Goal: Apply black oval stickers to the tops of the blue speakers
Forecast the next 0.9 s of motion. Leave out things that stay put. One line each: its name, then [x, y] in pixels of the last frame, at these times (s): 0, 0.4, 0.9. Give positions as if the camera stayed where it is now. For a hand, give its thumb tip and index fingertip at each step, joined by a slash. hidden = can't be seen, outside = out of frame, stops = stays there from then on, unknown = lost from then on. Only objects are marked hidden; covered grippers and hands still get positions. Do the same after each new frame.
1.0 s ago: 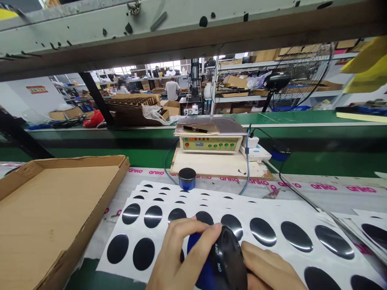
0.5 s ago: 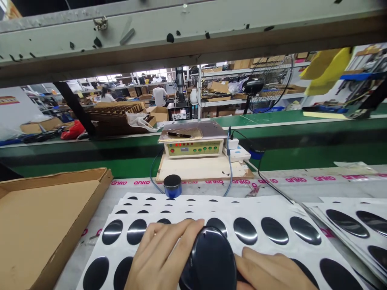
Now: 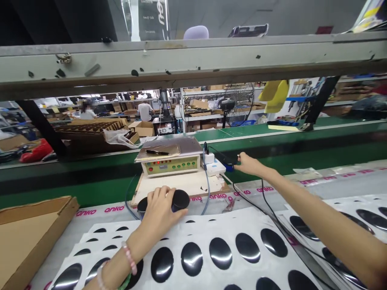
blue speaker with black top: [231, 165] [238, 144] [119, 282]
left hand: [185, 210]/[178, 194] [178, 228]/[183, 205] [87, 285]/[114, 244]
right hand: [233, 162]/[238, 159] [231, 148]/[242, 146] [137, 267]/[136, 267]

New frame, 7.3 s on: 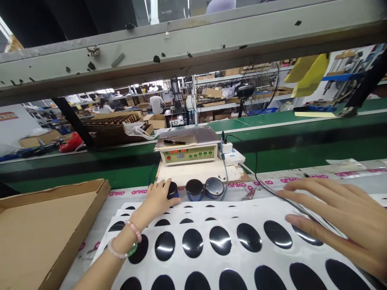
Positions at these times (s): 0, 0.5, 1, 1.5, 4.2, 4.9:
blue speaker with black top: [172, 191] [164, 197] [170, 215] [175, 222] [208, 253] [210, 254]
black oval sticker: [233, 280] hidden hidden hidden [243, 265] [208, 251]
left hand: [180, 197]/[174, 177] [175, 204]/[161, 181] [168, 219]/[167, 197] [172, 225]/[174, 201] [218, 276]/[205, 226] [221, 277]/[204, 227]
right hand: [284, 219]/[266, 195] [174, 213]/[171, 181] [176, 225]/[166, 195] [177, 222]/[166, 207] [258, 264]/[264, 262] [220, 237]/[220, 251]

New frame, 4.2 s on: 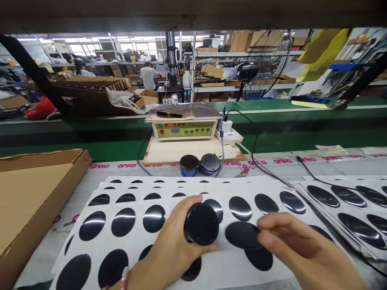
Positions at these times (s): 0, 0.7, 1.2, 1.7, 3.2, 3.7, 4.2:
blue speaker with black top: [201, 224] [199, 221] [197, 220] [197, 220] [207, 226] [129, 132] hidden
black oval sticker: [243, 235] [199, 217] [193, 216] [193, 216] [209, 225] [129, 129] hidden
left hand: [210, 243]/[200, 199] [213, 244]/[200, 200] [213, 241]/[201, 200] [213, 240]/[200, 200] [211, 243]/[212, 203] [133, 133]/[127, 124] [137, 137]/[131, 128]
right hand: [259, 234]/[261, 231] [218, 209]/[216, 222] [215, 209]/[216, 221] [216, 209]/[217, 220] [218, 214]/[202, 205] [243, 202]/[234, 194] [250, 203]/[241, 196]

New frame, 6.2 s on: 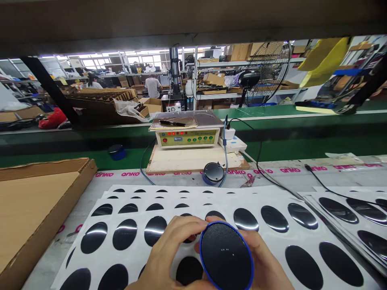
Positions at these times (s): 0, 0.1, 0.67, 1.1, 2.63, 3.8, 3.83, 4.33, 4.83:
blue speaker with black top: [226, 256] [228, 258] [222, 250] [205, 244] [211, 252] [207, 247] [206, 247] [208, 247] [204, 248]
blue speaker with black top: [213, 173] [213, 173] [213, 173] [213, 173] [213, 173] [232, 194] [233, 200] [230, 204] [228, 197]
black oval sticker: hidden hidden hidden [270, 271] [282, 263] [218, 152] [217, 158] [207, 175] [223, 250]
left hand: [190, 246]/[207, 223] [186, 243]/[207, 227] [218, 280]/[204, 219] [199, 262]/[206, 216] [220, 285]/[209, 221] [213, 272]/[205, 218] [212, 270]/[204, 217] [210, 267]/[205, 216] [218, 272]/[209, 220]
right hand: [236, 226]/[206, 221] [234, 226]/[204, 222] [240, 228]/[216, 213] [215, 259]/[208, 229] [290, 256]/[295, 253] [226, 191]/[227, 157] [228, 197]/[227, 162] [223, 206]/[220, 179] [234, 235]/[230, 221]

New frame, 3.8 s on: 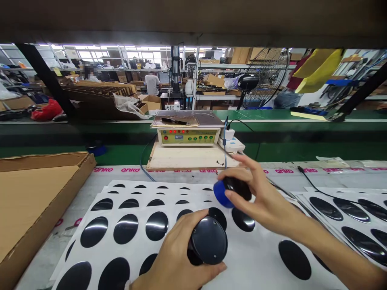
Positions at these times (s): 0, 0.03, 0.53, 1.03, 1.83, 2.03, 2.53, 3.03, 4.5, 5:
blue speaker with black top: [207, 240] [207, 240] [209, 239] [204, 239] [207, 239] [207, 239] [208, 239] [208, 239] [133, 139] [135, 147]
blue speaker with black top: [232, 191] [233, 196] [231, 200] [229, 194] [229, 194] [229, 194] [229, 194] [229, 194] [226, 231] [227, 269]
black oval sticker: [223, 150] [221, 155] [211, 171] [225, 241] [210, 238] [210, 238] [210, 238] [211, 237] [133, 136] [133, 143]
left hand: [212, 263]/[206, 213] [212, 262]/[205, 212] [209, 260]/[206, 211] [217, 263]/[210, 215] [220, 261]/[210, 214] [220, 260]/[210, 215] [219, 259]/[210, 213] [217, 257]/[210, 215] [136, 138]/[138, 135] [174, 165]/[172, 153]
right hand: [227, 188]/[229, 155] [229, 193]/[230, 160] [225, 201]/[223, 176] [234, 228]/[230, 216] [226, 226]/[227, 241] [224, 225]/[226, 239] [224, 226]/[227, 239] [223, 225]/[226, 238] [231, 243]/[225, 202] [243, 222]/[241, 210]

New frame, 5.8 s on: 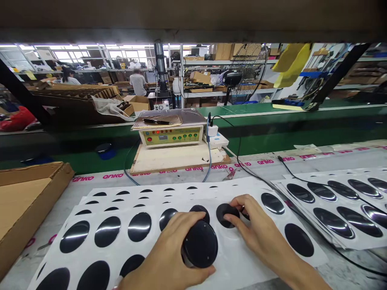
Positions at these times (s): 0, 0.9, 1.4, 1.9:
black oval sticker: [227, 215] [221, 245] [202, 240] [201, 241]
left hand: [203, 265]/[202, 213] [211, 273]/[201, 217] stops
right hand: [230, 212]/[231, 209] [225, 222]/[227, 238] [212, 224]/[213, 236] [210, 226]/[214, 239]

